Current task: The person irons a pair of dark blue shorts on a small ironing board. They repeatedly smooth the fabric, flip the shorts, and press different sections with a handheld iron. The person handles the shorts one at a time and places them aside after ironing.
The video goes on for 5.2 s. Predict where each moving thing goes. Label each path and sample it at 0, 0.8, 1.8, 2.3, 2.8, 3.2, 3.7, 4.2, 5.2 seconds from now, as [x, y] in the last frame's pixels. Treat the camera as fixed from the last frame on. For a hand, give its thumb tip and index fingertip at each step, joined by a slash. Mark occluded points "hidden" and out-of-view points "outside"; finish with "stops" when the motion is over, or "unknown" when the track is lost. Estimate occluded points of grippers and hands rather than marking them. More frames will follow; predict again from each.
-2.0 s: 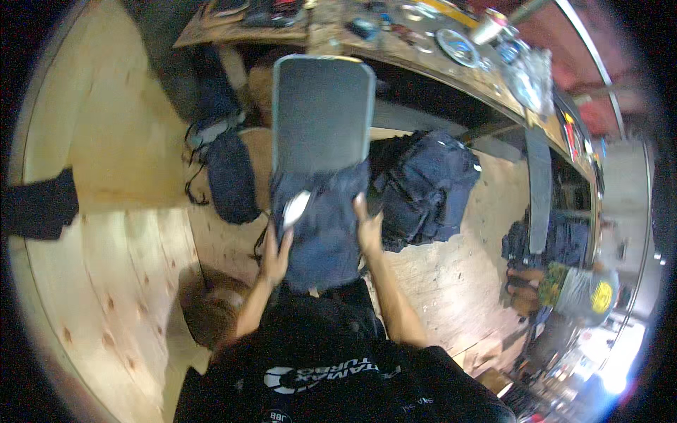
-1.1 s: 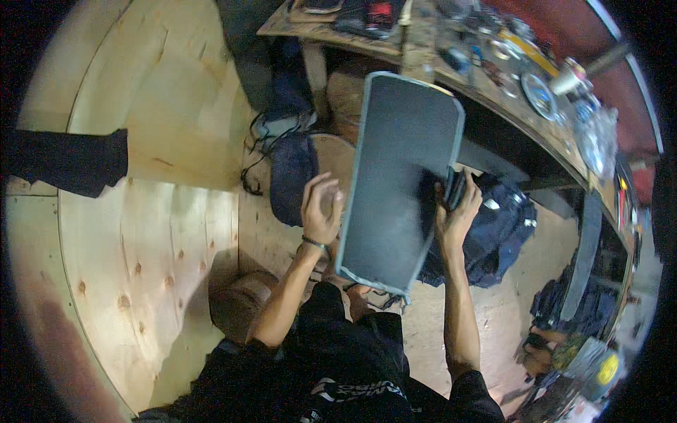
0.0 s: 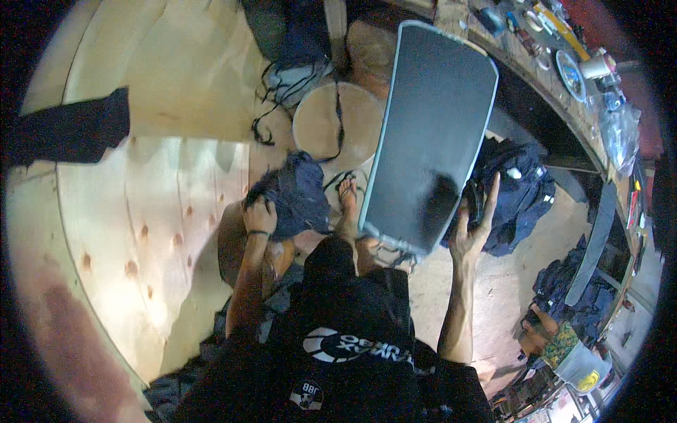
dark blue denim shorts: [294, 197] [383, 251] [429, 120] [424, 116] [432, 113] [434, 100] stops
small black handheld pressing block: [474, 203] [437, 252] [470, 159] [466, 157] [487, 158] [412, 126] [413, 136] [432, 138] [422, 129]
left hand: [275, 205]/[270, 199] [348, 247]/[345, 235] [454, 97]/[458, 59] [453, 97]/[449, 61] [459, 93]/[464, 46] [472, 84]/[450, 60] [476, 75]/[450, 53] [473, 70]/[443, 48] [479, 70]/[453, 48]
right hand: [464, 203]/[494, 177] [422, 266]/[430, 251] [445, 141]/[476, 140] [453, 144]/[472, 148] [466, 153]/[486, 141] [412, 147]/[391, 111] [412, 171]/[395, 139] [419, 182]/[409, 161] [411, 170]/[388, 138]

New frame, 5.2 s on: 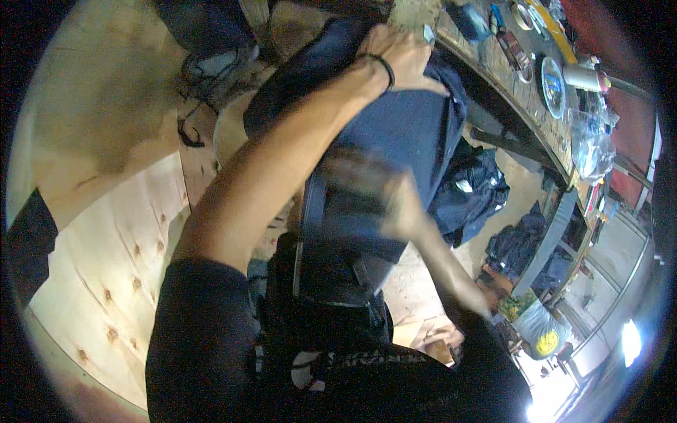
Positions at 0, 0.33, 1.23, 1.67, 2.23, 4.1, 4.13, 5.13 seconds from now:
dark blue denim shorts: [376, 137] [369, 165] [348, 240] [380, 159] [393, 136] [389, 143] stops
small black handheld pressing block: [354, 192] [457, 151] [385, 242] [437, 170] [411, 220] [338, 209] [339, 195] [373, 143]
left hand: [441, 96]/[408, 56] [419, 77]/[404, 29] [354, 214]/[306, 171] [418, 118]/[399, 30] [427, 96]/[406, 11] [443, 96]/[434, 12] [445, 96]/[435, 11] [439, 90]/[443, 12]
right hand: [342, 245]/[313, 214] [417, 163]/[439, 122] [376, 246]/[403, 226] [418, 170]/[442, 144] [399, 220]/[389, 182] [341, 223]/[314, 201] [338, 227]/[313, 203] [369, 210]/[352, 170]

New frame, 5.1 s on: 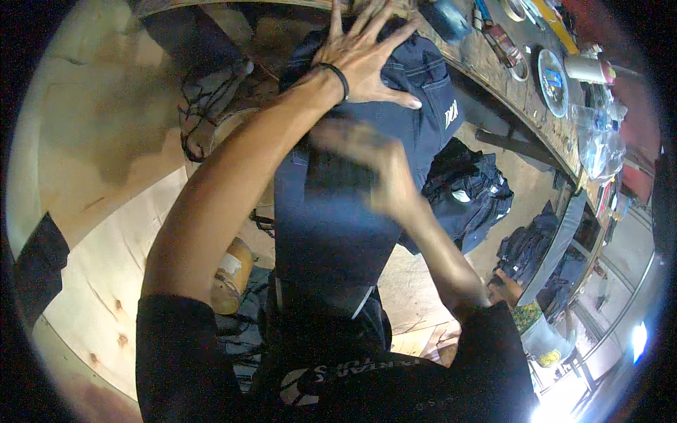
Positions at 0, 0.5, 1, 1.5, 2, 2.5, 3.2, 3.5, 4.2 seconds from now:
dark blue denim shorts: [354, 169] [356, 168] [339, 207] [324, 263] [325, 231] [339, 176] [347, 191] [340, 187] [347, 174]
small black handheld pressing block: [341, 167] [469, 144] [380, 274] [347, 307] [398, 229] [340, 194] [304, 291] [303, 308] [325, 263]
left hand: [414, 101]/[411, 13] [381, 66]/[353, 9] [255, 267]/[252, 251] [254, 274]/[245, 259] [348, 222]/[366, 163] [422, 154]/[406, 111] [427, 141]/[404, 100] [407, 102]/[390, 30] [387, 152]/[413, 93]
right hand: [341, 234]/[318, 197] [397, 149]/[424, 123] [373, 260]/[406, 246] [339, 286]/[358, 275] [388, 233]/[410, 210] [315, 241]/[299, 206] [317, 291]/[295, 263] [304, 317]/[291, 287] [336, 295]/[307, 271]

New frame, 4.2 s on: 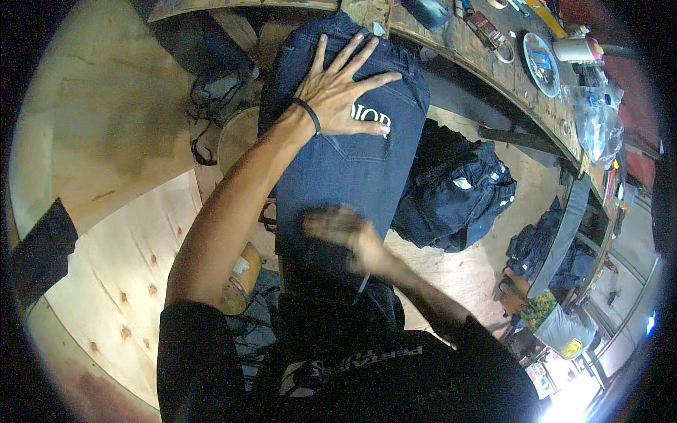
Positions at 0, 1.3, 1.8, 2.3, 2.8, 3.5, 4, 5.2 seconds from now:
dark blue denim shorts: [344, 153] [337, 216] [341, 161] [341, 156] [347, 149] [350, 162] [348, 152] [341, 141]
small black handheld pressing block: [326, 243] [233, 220] [407, 108] [406, 99] [310, 255] [352, 149] [364, 190] [421, 120]
left hand: [381, 132]/[400, 75] [247, 229]/[233, 212] [351, 123]/[302, 73] [363, 121]/[344, 113] [374, 109]/[323, 28] [374, 96]/[320, 44] [371, 93]/[316, 38] [301, 79]/[271, 62]
right hand: [338, 277]/[307, 250] [258, 219]/[240, 193] [404, 138]/[424, 99] [402, 117]/[424, 85] [323, 243]/[287, 218] [339, 237]/[319, 211] [352, 230]/[335, 210] [404, 118]/[440, 115]

